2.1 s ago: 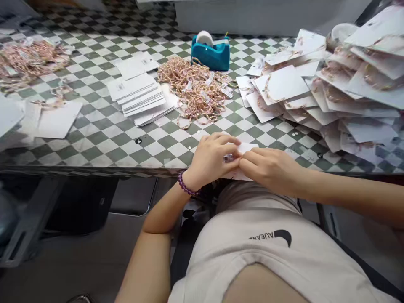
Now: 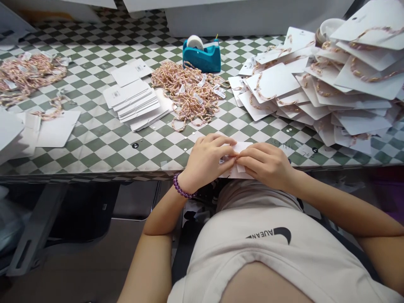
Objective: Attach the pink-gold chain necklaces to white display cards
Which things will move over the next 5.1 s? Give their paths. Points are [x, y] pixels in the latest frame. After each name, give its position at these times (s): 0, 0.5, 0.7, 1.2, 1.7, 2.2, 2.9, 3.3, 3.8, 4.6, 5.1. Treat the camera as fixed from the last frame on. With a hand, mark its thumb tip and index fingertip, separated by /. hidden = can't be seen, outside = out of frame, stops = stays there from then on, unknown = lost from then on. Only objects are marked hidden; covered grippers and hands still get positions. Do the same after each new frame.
left hand: [235, 157]/[234, 158] [236, 157]/[235, 158] [235, 157]/[235, 158] [233, 157]/[235, 158] [234, 157]/[235, 158] [234, 157]/[235, 155] [238, 157]/[233, 158] [238, 157]/[233, 157] [237, 159]/[236, 153] [232, 153]/[237, 149] [232, 155]/[239, 150]
right hand: [241, 163]/[240, 164] [243, 157]/[241, 162] [240, 157]/[240, 157] [237, 158]/[238, 156] [239, 155]/[241, 155] [240, 154]/[242, 156] [239, 151]/[239, 151] [237, 151]/[241, 146] [237, 157]/[236, 156] [242, 184]/[245, 182] [240, 186]/[241, 182]

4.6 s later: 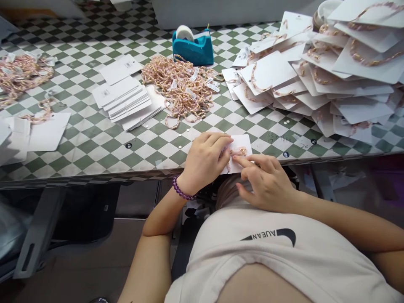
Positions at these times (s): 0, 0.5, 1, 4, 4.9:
white display card: hidden hidden hidden [104, 83] [45, 50]
left hand: [227, 149]/[232, 143] [227, 150]/[235, 145] [227, 149]/[235, 146] [89, 93]/[89, 92] outside
right hand: [239, 179]/[242, 178] [237, 182]/[238, 177] [238, 180]/[239, 175] [172, 79]/[174, 82] [178, 63]/[180, 68]

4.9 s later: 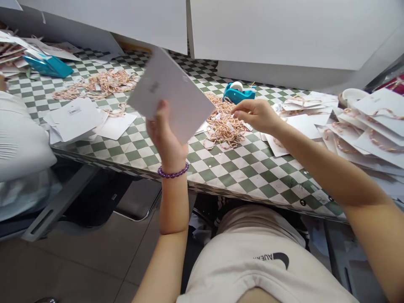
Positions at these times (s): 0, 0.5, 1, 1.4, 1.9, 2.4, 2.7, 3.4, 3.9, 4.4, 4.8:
white display card: [171, 94] [213, 132] [221, 124] [209, 126] [173, 108] [210, 128] [232, 140] [233, 150] [237, 138] [226, 132] [235, 133]
pink-gold chain necklace: hidden hidden hidden hidden [223, 124] [252, 104] [260, 147] [252, 155] [271, 144] [278, 132] [278, 146]
left hand: [150, 102]/[150, 83] [209, 119]/[208, 121] [212, 144]/[215, 125] [193, 129]/[200, 115] [162, 110]/[160, 107] unknown
right hand: [235, 111]/[233, 112] [225, 115]/[224, 117] [237, 106]/[231, 111] [238, 100]/[222, 109] [220, 104]/[219, 121] [258, 63]/[257, 72] [234, 106]/[233, 111] [239, 148]/[236, 138] [266, 132]/[288, 125] [275, 118]/[288, 112] [283, 114]/[298, 107]

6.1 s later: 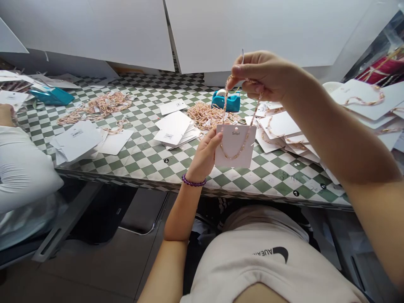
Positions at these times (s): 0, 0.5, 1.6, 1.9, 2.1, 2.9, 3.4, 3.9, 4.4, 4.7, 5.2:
white display card: [235, 146] [239, 149] [256, 158] [261, 160] [269, 163] [274, 156] [261, 151] [257, 148] stops
pink-gold chain necklace: [239, 126] [239, 145] [248, 164] [252, 164] [257, 167] [271, 162] [265, 160] [266, 153] [262, 161] stops
left hand: [222, 131]/[230, 126] [230, 136]/[234, 129] [236, 142]/[242, 126] [239, 142]/[244, 129] [246, 147]/[250, 134] [266, 157]/[259, 147] [259, 154]/[254, 144] [255, 151]/[250, 140] [247, 146]/[250, 138] [249, 148]/[249, 139] [251, 148]/[250, 138]
right hand: [226, 72]/[235, 73] [231, 104]/[237, 106] [265, 158]/[266, 149] [269, 163]/[274, 153] [274, 166]/[281, 155] [274, 156]/[282, 146] [279, 148]/[284, 132] [291, 145]/[294, 136] [283, 149]/[286, 137] [284, 146]/[282, 138] [285, 145]/[287, 136]

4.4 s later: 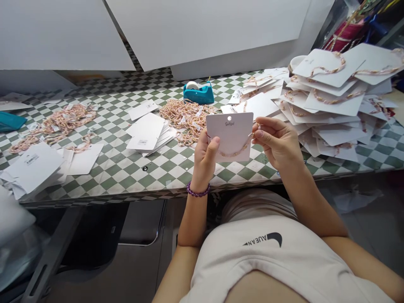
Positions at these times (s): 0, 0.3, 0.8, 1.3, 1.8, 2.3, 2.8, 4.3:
white display card: [230, 137] [230, 138] [231, 137] [230, 137] [231, 138] [234, 143] [232, 137] [248, 119]
pink-gold chain necklace: [237, 150] [237, 150] [237, 149] [237, 150] [236, 150] [237, 152] [237, 152] [233, 138]
left hand: [217, 138]/[221, 128] [221, 138]/[221, 129] [222, 139]/[221, 128] [222, 139]/[220, 128] [221, 139]/[220, 128] [223, 140]/[223, 130] [225, 139]/[221, 134] [256, 161]/[240, 124]
right hand: [255, 133]/[257, 121] [255, 130]/[254, 122] [256, 129]/[258, 119] [255, 131]/[259, 121] [252, 133]/[253, 125] [254, 138]/[250, 129] [253, 133]/[248, 132] [233, 144]/[232, 96]

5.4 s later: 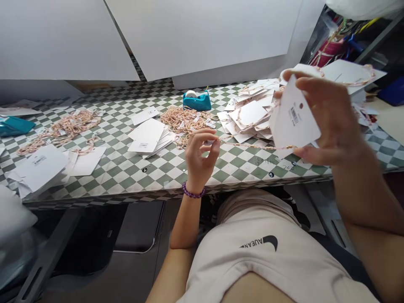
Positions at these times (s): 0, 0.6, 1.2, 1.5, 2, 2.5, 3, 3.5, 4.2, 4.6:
white display card: hidden [255, 153] [218, 171] [219, 173] stops
pink-gold chain necklace: [254, 146] [254, 157] [219, 169] [218, 173] [220, 172] stops
left hand: [221, 143]/[220, 142] [245, 146]/[248, 146] [210, 166]/[205, 163] [206, 172]/[196, 160] [222, 176]/[219, 167] [224, 177]/[222, 167] [222, 176]/[220, 167] [219, 174]/[220, 170] stops

